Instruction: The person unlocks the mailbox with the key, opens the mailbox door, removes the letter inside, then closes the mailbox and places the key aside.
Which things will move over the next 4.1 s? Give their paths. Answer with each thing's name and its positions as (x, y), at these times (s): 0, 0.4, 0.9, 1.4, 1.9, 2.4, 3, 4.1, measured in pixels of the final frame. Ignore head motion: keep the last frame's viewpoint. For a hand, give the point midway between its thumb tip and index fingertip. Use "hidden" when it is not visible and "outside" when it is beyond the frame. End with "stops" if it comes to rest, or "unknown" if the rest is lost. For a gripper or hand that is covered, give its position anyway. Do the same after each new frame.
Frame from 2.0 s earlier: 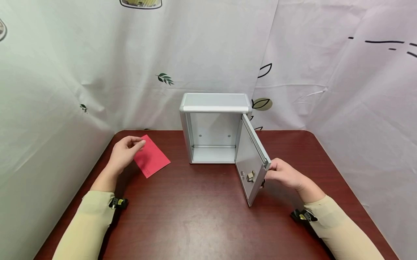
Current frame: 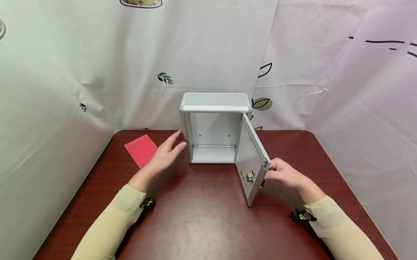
silver mailbox door with red characters: (251, 159) (251, 159) (249, 159) (243, 160) (235, 159) (228, 156) (222, 152) (216, 145)
bunch of black-headed keys: (263, 183) (263, 182) (260, 183) (253, 184) (240, 182) (228, 180) (217, 175) (205, 165)
right hand: (259, 180) (259, 180) (257, 182) (248, 185) (235, 185) (222, 182) (210, 176) (195, 162)

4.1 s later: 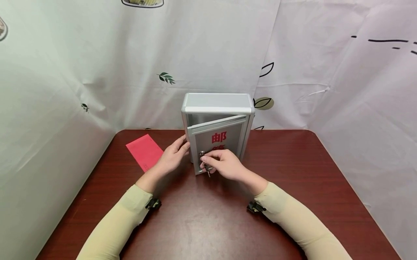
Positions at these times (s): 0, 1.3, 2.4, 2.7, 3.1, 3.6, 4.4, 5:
bunch of black-headed keys: (207, 165) (202, 158) (201, 155) (201, 155) (202, 154) (204, 151) stops
right hand: (197, 162) (193, 152) (192, 149) (192, 149) (193, 149) stops

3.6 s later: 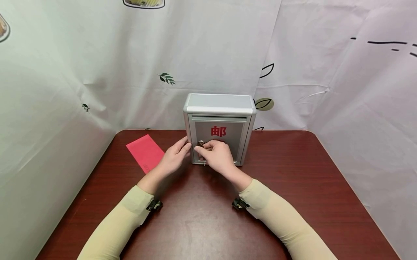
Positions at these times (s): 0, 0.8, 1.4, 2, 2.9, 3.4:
bunch of black-headed keys: (204, 151) (204, 149) (204, 149) (203, 151) (206, 173) (211, 179)
right hand: (195, 150) (196, 150) (196, 150) (195, 152) (198, 171) (205, 178)

